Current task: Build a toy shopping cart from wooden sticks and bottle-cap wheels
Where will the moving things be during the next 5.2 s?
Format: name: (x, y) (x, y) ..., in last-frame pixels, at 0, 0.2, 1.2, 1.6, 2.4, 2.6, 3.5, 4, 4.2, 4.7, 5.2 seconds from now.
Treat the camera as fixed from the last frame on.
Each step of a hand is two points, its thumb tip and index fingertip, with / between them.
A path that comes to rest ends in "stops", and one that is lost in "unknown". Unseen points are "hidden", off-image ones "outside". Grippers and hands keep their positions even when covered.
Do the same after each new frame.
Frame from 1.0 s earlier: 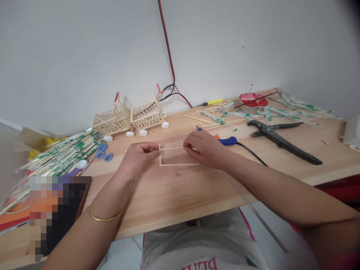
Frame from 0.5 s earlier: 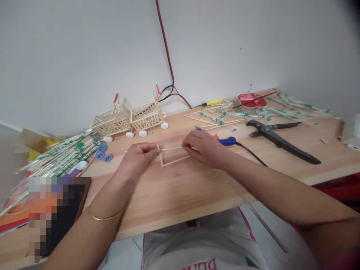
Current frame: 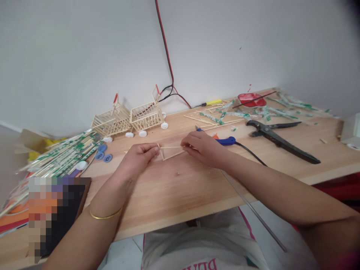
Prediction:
U-shaped wooden stick frame: (174, 151) (174, 152) (177, 159) (177, 159) (178, 159) (175, 158) (163, 145) (161, 143) (154, 135) (163, 141) (163, 141)
left hand: (163, 149)/(162, 153) (161, 149)/(162, 148) (164, 150)/(166, 151) (164, 150)/(165, 151) (166, 155)/(165, 155) (163, 153)/(162, 154) (146, 145)/(146, 144) (143, 144)/(143, 144) (139, 141)/(137, 140) (145, 143)/(144, 142) (146, 143)/(145, 142)
right hand: (185, 147)/(184, 149) (185, 147)/(184, 149) (184, 148)/(184, 150) (184, 149)/(184, 151) (184, 149)/(183, 151) (185, 146)/(184, 144) (173, 147)/(171, 148) (163, 152)/(165, 154) (177, 177)/(180, 179) (209, 124)/(223, 138) (240, 101)/(249, 114)

